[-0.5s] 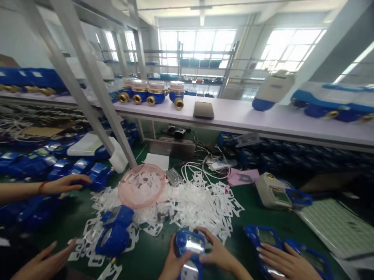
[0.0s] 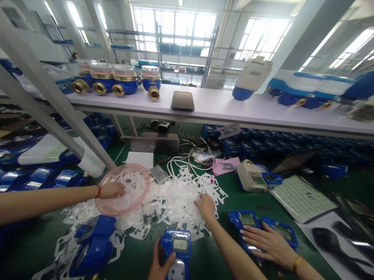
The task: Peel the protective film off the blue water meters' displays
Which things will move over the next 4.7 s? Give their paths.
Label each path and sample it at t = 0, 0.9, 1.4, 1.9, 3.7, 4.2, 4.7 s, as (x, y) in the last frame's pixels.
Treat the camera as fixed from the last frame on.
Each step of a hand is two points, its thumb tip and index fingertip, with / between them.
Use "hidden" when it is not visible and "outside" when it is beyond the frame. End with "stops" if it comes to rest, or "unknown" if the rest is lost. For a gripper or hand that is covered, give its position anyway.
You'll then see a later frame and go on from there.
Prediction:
blue water meter: (176, 254) (177, 264) stops
white display faceplate sticker: hidden hidden (194, 237) outside outside (175, 279) (167, 256)
left hand: (169, 250)/(159, 238) (182, 217)/(174, 203) (188, 246)/(194, 236) (188, 267)/(196, 264) unknown
right hand: (197, 201)/(199, 197) (212, 206)/(209, 207) (188, 238)/(185, 230) (187, 263)/(183, 258) (188, 263)/(183, 255) (182, 257)/(176, 254) outside

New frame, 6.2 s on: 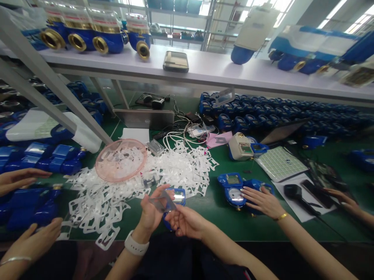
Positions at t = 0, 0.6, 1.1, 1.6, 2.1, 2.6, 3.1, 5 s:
blue water meter: (174, 208) (174, 208) (173, 206) (172, 204) (173, 203) (173, 202) (174, 207) (81, 212)
white display faceplate sticker: (163, 201) (176, 186) (171, 183) (172, 183) (174, 185) (176, 188) (177, 195) (90, 207)
left hand: (146, 191)/(167, 186) (158, 187)/(162, 184) (166, 193)/(166, 187) (169, 198)/(167, 188) (170, 201)/(166, 188) (170, 200)/(163, 188) (170, 201)/(164, 195) unknown
right hand: (173, 202)/(167, 220) (185, 198)/(186, 201) (182, 196)/(184, 202) (182, 196)/(184, 201) (181, 196)/(184, 201) (181, 199)/(186, 195) (175, 190)/(178, 190) (183, 187)/(184, 174)

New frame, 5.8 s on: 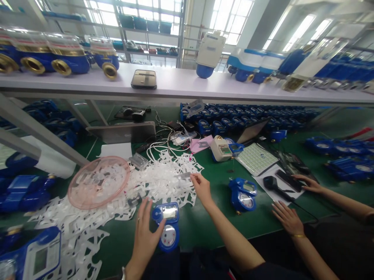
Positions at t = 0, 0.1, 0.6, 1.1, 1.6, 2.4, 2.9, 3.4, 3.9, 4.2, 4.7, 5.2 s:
white display faceplate sticker: (186, 177) (178, 190) (174, 240) (176, 250) (176, 251) (169, 225) (177, 254) (173, 253) (151, 226) (143, 218) (162, 219) (172, 209)
white sticker backing film: hidden hidden hidden hidden hidden hidden hidden hidden (161, 241) (181, 209) hidden hidden
left hand: (162, 218)/(152, 200) (168, 216)/(166, 196) (177, 225)/(181, 233) (179, 234)/(183, 250) (180, 236)/(183, 256) (166, 223)/(172, 224) (173, 236)/(177, 249) (164, 228)/(173, 240) (139, 217)/(141, 226) (130, 219)/(132, 216) (150, 235)/(154, 226) (145, 226)/(145, 213)
right hand: (191, 177)/(190, 177) (184, 184)/(185, 182) (170, 225)/(171, 228) (173, 240)/(168, 235) (174, 240)/(169, 236) (178, 214)/(176, 214) (167, 236)/(163, 233) (168, 235)/(163, 235) (174, 251)/(169, 256) (185, 200)/(179, 197) (174, 214)/(174, 221) (180, 210)/(181, 215)

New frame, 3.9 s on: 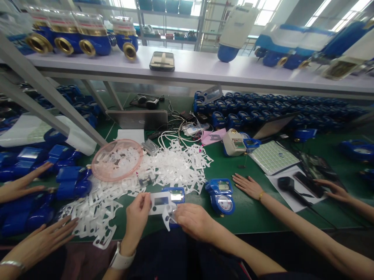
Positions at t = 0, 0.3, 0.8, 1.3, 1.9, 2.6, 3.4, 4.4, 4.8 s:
white display faceplate sticker: (160, 202) (153, 195) (170, 198) (179, 192) (174, 195) (174, 195) (175, 195) stops
white sticker backing film: (168, 215) (189, 192) hidden hidden hidden hidden hidden hidden hidden
left hand: (150, 194)/(151, 201) (142, 194)/(144, 192) (158, 210)/(163, 202) (154, 202)/(155, 191) (164, 192)/(164, 187) (168, 198)/(165, 188) (170, 199)/(165, 188) (170, 201)/(165, 194) (171, 200)/(166, 195)
right hand: (180, 225)/(175, 228) (193, 185)/(188, 182) (181, 196)/(181, 203) (187, 193)/(188, 198) (181, 196)/(183, 202) (180, 196)/(183, 202) (180, 196)/(183, 201) (179, 195)/(179, 188) (165, 188)/(174, 187)

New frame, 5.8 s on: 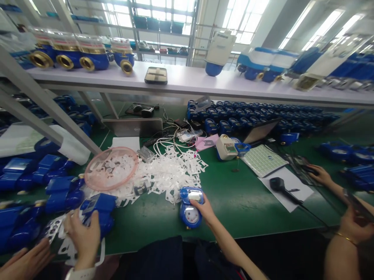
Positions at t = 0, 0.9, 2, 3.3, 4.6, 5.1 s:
blue water meter: (98, 214) (48, 226) stops
blue water meter: (191, 207) (170, 215) (172, 211) stops
white display faceplate sticker: hidden hidden (173, 192) (176, 224) (164, 206) (165, 208)
left hand: (107, 208)/(91, 203) (168, 210)/(156, 198) (171, 188)/(171, 179) (175, 216)/(181, 218) unknown
right hand: (190, 200)/(195, 190) (191, 171)/(188, 166) (174, 199)/(171, 194) (174, 214)/(170, 212) (170, 215)/(169, 216) (185, 196)/(183, 195)

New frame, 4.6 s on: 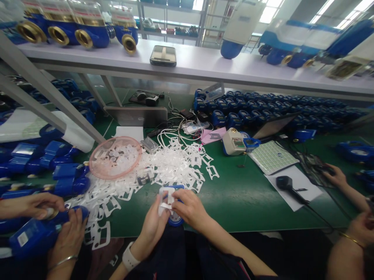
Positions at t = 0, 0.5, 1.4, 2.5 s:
white display faceplate sticker: (167, 198) (168, 200) (175, 193) (175, 194)
right hand: (173, 208)/(172, 208) (189, 190)/(187, 189) (182, 193)/(184, 198) (180, 193)/(184, 197)

